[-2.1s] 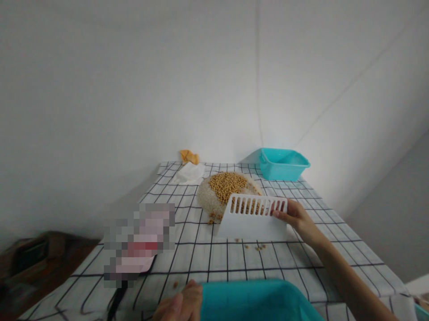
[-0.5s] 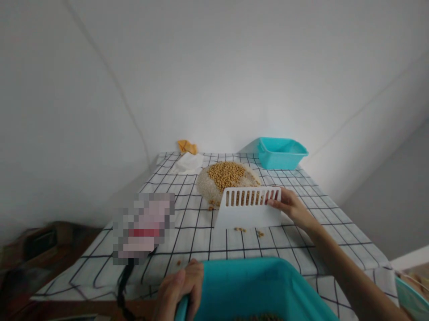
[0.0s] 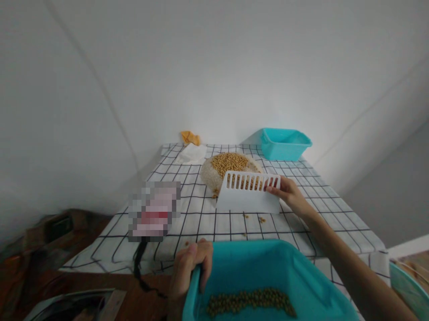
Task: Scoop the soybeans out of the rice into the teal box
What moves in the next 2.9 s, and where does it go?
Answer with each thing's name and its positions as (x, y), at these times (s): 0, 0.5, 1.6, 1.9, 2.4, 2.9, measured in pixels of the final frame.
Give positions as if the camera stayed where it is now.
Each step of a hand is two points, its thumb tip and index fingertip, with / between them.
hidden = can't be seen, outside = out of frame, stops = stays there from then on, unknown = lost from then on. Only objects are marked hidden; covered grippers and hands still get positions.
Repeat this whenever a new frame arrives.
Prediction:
white slotted plastic scraper: (250, 193) (250, 197) (255, 181) stops
left hand: (195, 240)/(196, 290) (202, 239)/(205, 290) stops
right hand: (265, 188)/(264, 187) (266, 189)/(264, 188) (271, 179)/(270, 179) stops

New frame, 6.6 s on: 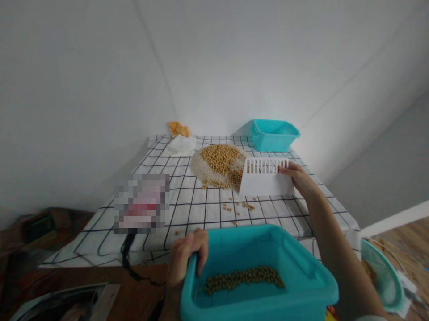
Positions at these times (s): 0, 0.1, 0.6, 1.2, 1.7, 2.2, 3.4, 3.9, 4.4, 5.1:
white slotted plastic scraper: (267, 177) (267, 174) (265, 170) (262, 172) (255, 177) (255, 176) (253, 172) stops
right hand: (278, 167)/(276, 167) (279, 166)/(277, 165) (278, 165)/(277, 164) (276, 166)/(275, 166) (271, 172)/(268, 170) (265, 181)/(262, 176) (264, 177)/(261, 172) stops

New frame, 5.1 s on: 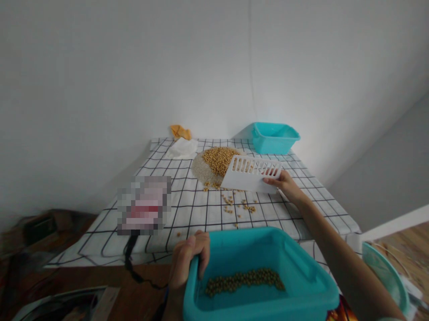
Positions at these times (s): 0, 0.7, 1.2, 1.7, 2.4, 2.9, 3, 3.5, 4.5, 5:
white slotted plastic scraper: (252, 175) (252, 175) (251, 174) (254, 170) (256, 168) (264, 129) (259, 135) (269, 181) (258, 174) (263, 172)
teal plastic box with soybeans: (252, 275) (253, 275) (252, 275) (252, 275) (252, 276) (261, 275) (263, 273) (263, 274) (244, 276) (237, 277)
left hand: (194, 231)/(197, 279) (194, 232)/(196, 280) (194, 232)/(197, 280) (194, 232)/(198, 281) (195, 230)/(198, 280) (205, 224)/(206, 270) (206, 224)/(208, 272) (207, 225)/(209, 271) (188, 231)/(187, 281) (176, 233)/(177, 282)
right hand: (263, 180)/(260, 176) (263, 181)/(260, 176) (261, 180)/(258, 176) (265, 177)/(263, 173) (266, 176)/(264, 171) (275, 147)/(272, 146) (273, 152)/(269, 150) (280, 185)/(275, 181) (266, 178)/(264, 174) (273, 178)/(272, 172)

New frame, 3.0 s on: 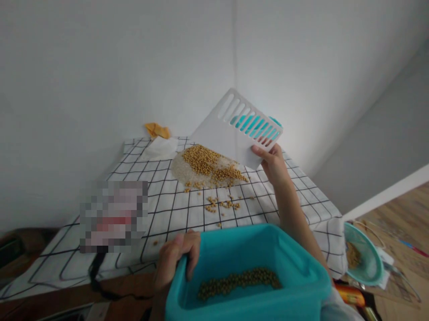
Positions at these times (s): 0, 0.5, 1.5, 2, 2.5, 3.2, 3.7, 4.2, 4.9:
white slotted plastic scraper: (237, 129) (252, 176) (242, 169) (246, 167) (300, 209) (254, 200) hidden hidden (181, 189)
teal plastic box with soybeans: (246, 274) (245, 274) (226, 280) (218, 282) (218, 282) (222, 282) (221, 279) (220, 273) (214, 274)
left hand: (183, 230)/(187, 282) (185, 231)/(189, 280) (162, 241)/(163, 295) (148, 245)/(151, 300) (150, 242)/(158, 296) (152, 241)/(160, 295) (150, 248)/(157, 301) (152, 251)/(160, 300) (151, 258)/(160, 307)
right hand: (253, 146)/(250, 144) (263, 180)/(259, 176) (250, 173)/(248, 170) (257, 172)/(256, 167) (307, 221)/(309, 218) (262, 208)/(260, 208) unknown

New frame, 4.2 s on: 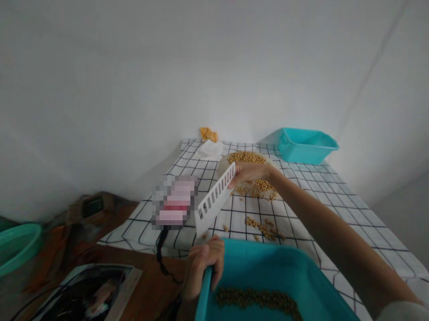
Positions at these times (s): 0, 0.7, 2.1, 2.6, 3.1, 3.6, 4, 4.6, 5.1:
white slotted plastic scraper: hidden (230, 189) (259, 186) (256, 197) (257, 200) (302, 180) (310, 190) (303, 186) (294, 184)
teal plastic box with soybeans: (267, 287) (263, 286) (266, 292) (267, 294) stops

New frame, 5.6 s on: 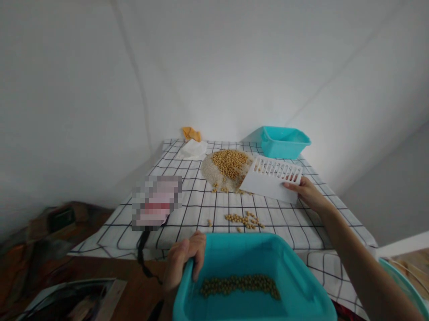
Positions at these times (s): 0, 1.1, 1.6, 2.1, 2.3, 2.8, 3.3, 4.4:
white slotted plastic scraper: (273, 179) (272, 181) (270, 184) (266, 187) (263, 190) (249, 193) (234, 197) (240, 176)
teal plastic box with soybeans: (246, 280) (246, 277) (246, 278) (246, 277) (245, 276) (246, 275) (245, 274) (245, 271)
right hand: (284, 185)/(279, 180) (283, 185)/(278, 182) (282, 189)/(276, 184) (278, 192)/(273, 188) (274, 194)/(269, 190) (262, 197)/(257, 193) (248, 202)/(243, 197) (249, 181)/(247, 180)

